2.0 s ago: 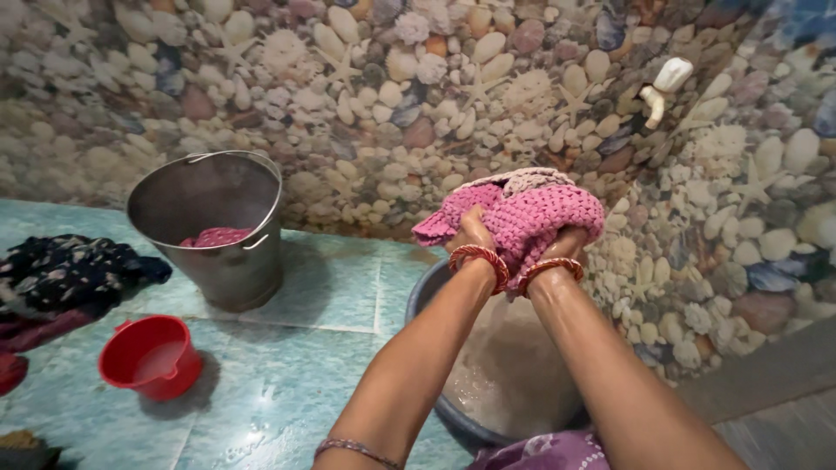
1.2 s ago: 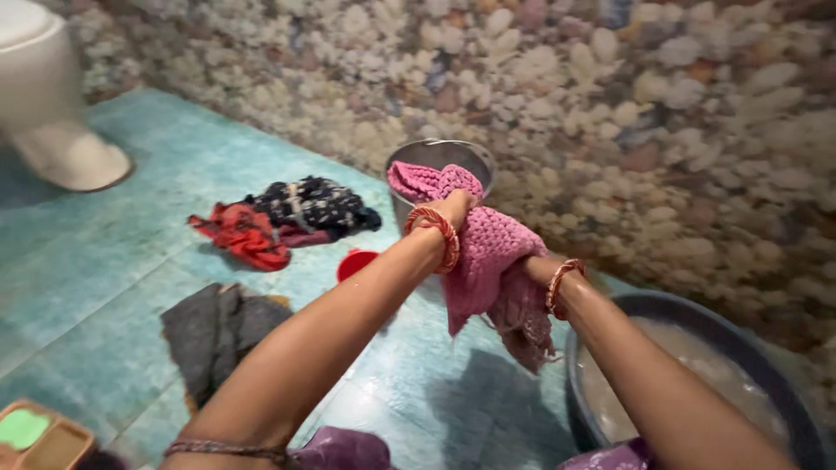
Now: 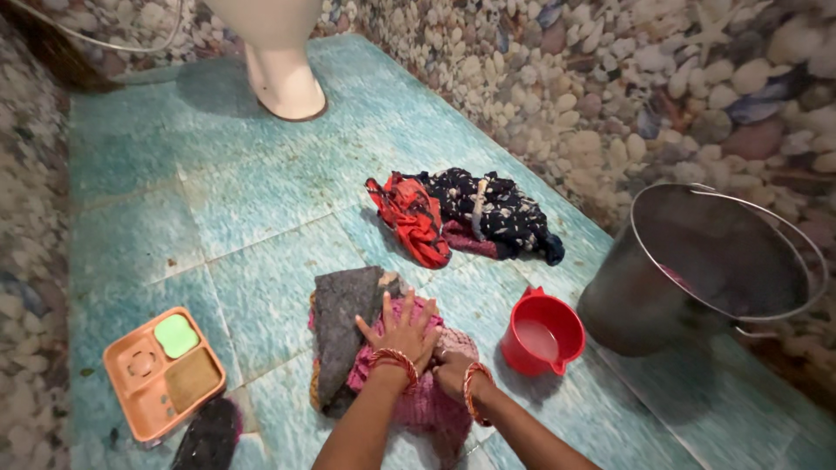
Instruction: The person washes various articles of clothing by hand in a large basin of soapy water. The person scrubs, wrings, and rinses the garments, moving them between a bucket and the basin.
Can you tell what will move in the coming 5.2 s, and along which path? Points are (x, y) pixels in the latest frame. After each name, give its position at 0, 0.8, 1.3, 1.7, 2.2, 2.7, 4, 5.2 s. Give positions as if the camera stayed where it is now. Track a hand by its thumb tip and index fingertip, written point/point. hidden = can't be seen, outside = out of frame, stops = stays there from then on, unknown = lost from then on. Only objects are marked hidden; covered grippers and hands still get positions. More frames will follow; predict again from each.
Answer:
pink and beige knitted garment: (425, 372) (440, 369) (438, 377) (443, 391) (445, 401) stops
red garment with dark trim: (411, 218) (420, 217) (435, 238) (504, 291) (618, 328) outside outside hidden
left hand: (437, 332)/(429, 301) (445, 313)/(428, 285) (438, 304)/(424, 282) (448, 335)/(432, 296) (507, 276)/(489, 253) outside/(783, 207) (714, 298)/(703, 272) outside
right hand: (437, 366)/(430, 360) (441, 304)/(435, 290) (461, 306)/(475, 283) (501, 274)/(497, 262) (636, 207)/(627, 192) (758, 341)/(784, 297) outside unknown

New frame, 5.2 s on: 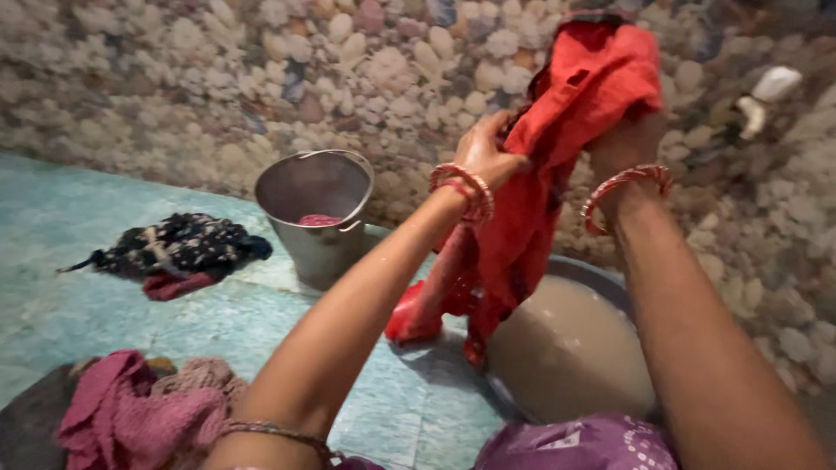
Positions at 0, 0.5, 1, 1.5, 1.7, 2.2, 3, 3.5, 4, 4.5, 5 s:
red garment with dark trim: (536, 183) (657, 244) (615, 344) (584, 354) (580, 357) (578, 366) (578, 393) (570, 380) (580, 371) (573, 351) (603, 367)
left hand: (525, 159)/(518, 116) (642, 204)/(635, 189) (591, 297)/(589, 278) (577, 362)/(585, 320) (569, 381)/(574, 341) (553, 367)/(545, 350) (538, 360)/(532, 351) (543, 374)/(537, 368) (535, 421)/(528, 415) (545, 381)/(536, 376) (558, 331)/(561, 307)
right hand: (592, 86)/(599, 71) (735, 138)/(728, 152) (672, 307)/(677, 294) (580, 347)/(595, 329) (564, 364)/(576, 346) (577, 371)/(584, 364) (569, 363)/(582, 340) (559, 386)/(568, 362) (547, 430)/(579, 394) (548, 403)/(564, 380) (574, 343)/(581, 319)

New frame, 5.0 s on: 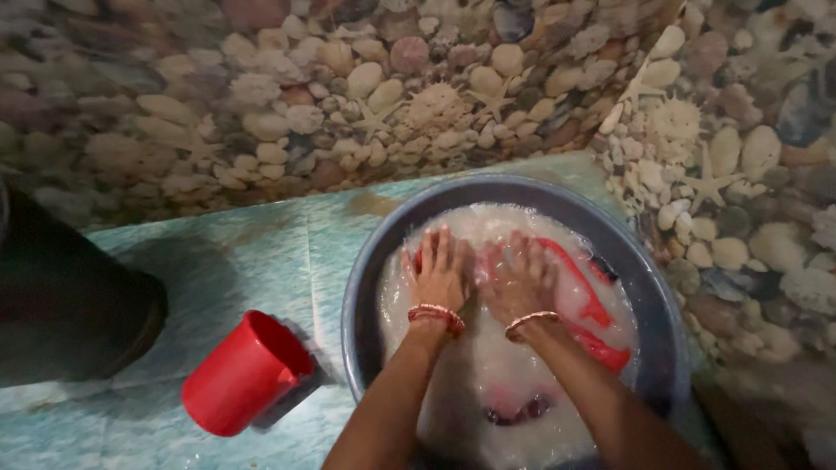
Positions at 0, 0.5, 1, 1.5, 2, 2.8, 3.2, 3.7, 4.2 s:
red garment with dark trim: (536, 307) (544, 343) (509, 335) (520, 317) (515, 317) (533, 343) (512, 320) (586, 143) (708, 50)
left hand: (464, 278)/(457, 239) (471, 325)/(462, 285) (488, 370)/(486, 358) (469, 404)/(469, 379) (452, 288)/(451, 253) (470, 330)/(451, 325) (509, 261)/(510, 261) outside unknown
right hand: (489, 286)/(489, 246) (501, 317)/(503, 294) (516, 354)/(530, 326) (519, 404)/(527, 405) (480, 283)/(504, 248) (519, 368)/(527, 346) (506, 310)/(527, 249) (738, 12)/(715, 44) outside

